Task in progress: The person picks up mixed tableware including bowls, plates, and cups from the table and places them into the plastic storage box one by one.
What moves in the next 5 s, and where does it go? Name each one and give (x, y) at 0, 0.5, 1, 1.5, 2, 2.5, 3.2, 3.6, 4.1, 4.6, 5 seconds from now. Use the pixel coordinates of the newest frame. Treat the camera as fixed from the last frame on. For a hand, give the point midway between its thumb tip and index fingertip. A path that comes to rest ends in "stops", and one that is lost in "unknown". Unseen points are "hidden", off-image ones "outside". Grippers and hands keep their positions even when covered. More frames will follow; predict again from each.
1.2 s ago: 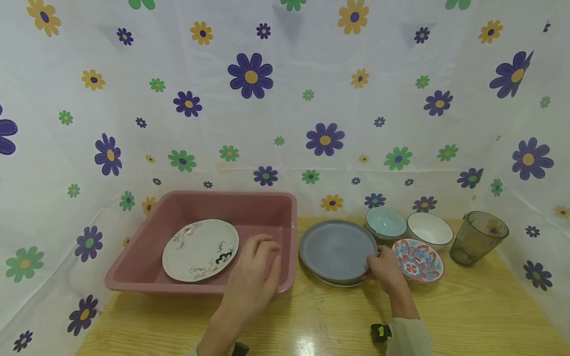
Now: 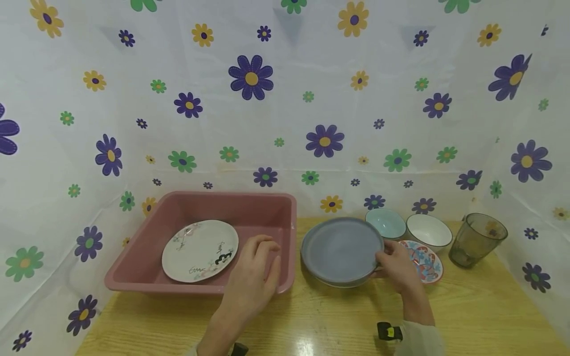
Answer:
grey-blue round plate: (343, 250) (355, 240) (362, 237) (364, 237) (362, 238) (360, 242) (358, 244) (358, 246) (358, 247) (354, 249) (350, 247)
left hand: (270, 249) (274, 240) (287, 241) (296, 237) (297, 231) (304, 230) (307, 232) (309, 234) (309, 238) (306, 239) (302, 238)
right hand: (361, 243) (377, 238) (385, 235) (388, 237) (387, 238) (386, 238) (383, 238) (387, 239) (386, 239) (382, 239) (377, 238)

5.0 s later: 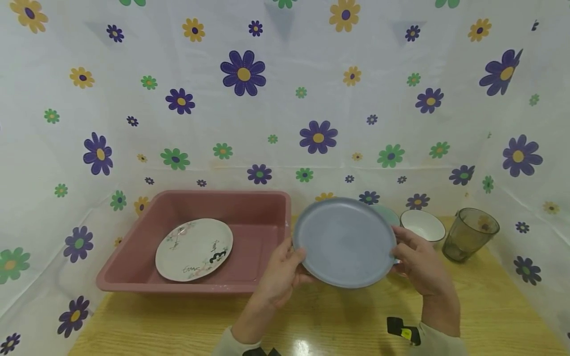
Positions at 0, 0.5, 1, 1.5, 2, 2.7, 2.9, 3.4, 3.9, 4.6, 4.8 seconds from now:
grey-blue round plate: (345, 242) (334, 237) (325, 235) (317, 230) (302, 219) (268, 206) (251, 201) (218, 199) (196, 204) (177, 214) (174, 216)
left hand: (297, 234) (286, 230) (276, 228) (268, 225) (253, 219) (222, 213) (209, 211) (182, 212) (162, 218) (145, 220) (140, 222)
right hand: (371, 233) (363, 221) (357, 218) (350, 223) (323, 229) (289, 247) (281, 252) (268, 264) stops

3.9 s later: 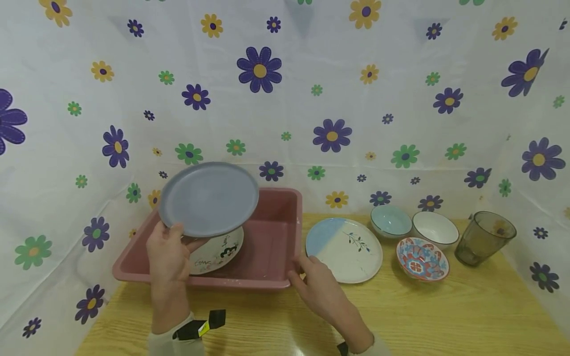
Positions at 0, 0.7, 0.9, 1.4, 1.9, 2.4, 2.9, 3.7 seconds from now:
grey-blue round plate: (209, 200) (191, 209) (188, 210) (186, 218) (189, 223) (191, 228) (194, 231) (196, 233)
left hand: (177, 212) (160, 214) (156, 216) (155, 219) (160, 221) (163, 227) (168, 229) (169, 233)

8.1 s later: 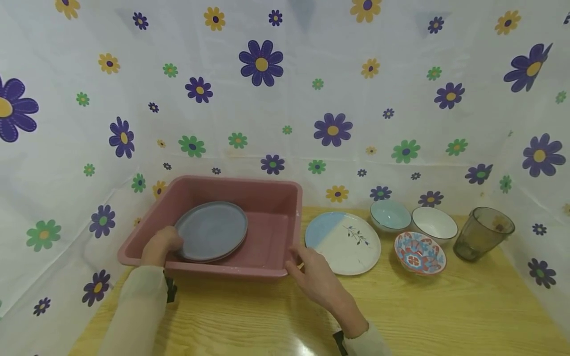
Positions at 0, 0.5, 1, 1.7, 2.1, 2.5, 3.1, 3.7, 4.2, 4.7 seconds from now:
right hand: (276, 252) (277, 251) (288, 240) (323, 236) (338, 235) (351, 235) (364, 239) (360, 242) (358, 251) (353, 252)

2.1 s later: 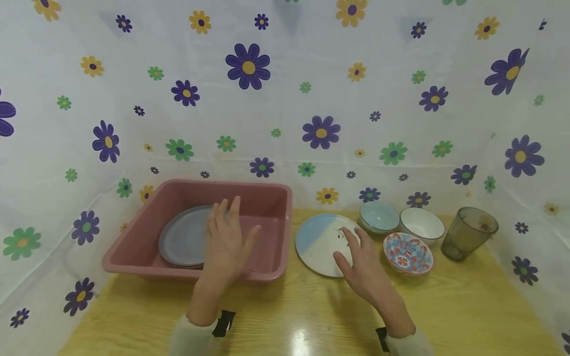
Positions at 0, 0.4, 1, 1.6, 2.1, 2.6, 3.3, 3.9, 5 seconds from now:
left hand: (241, 211) (250, 217) (261, 222) (258, 222) (258, 222) (259, 224) (259, 224) stops
right hand: (328, 237) (340, 237) (353, 241) (349, 244) (348, 253) (343, 253) (343, 263) (346, 264) (350, 266)

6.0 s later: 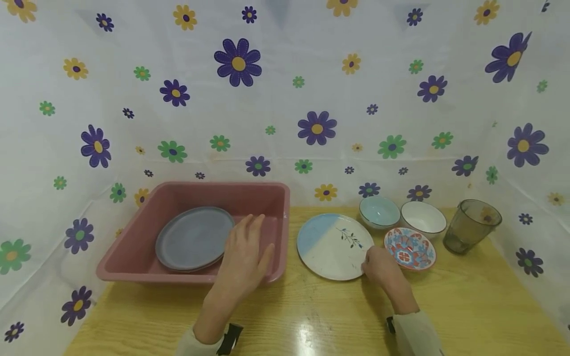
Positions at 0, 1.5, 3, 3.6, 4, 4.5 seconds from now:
right hand: (355, 261) (356, 260) (350, 260) (348, 255) (347, 247) (344, 243)

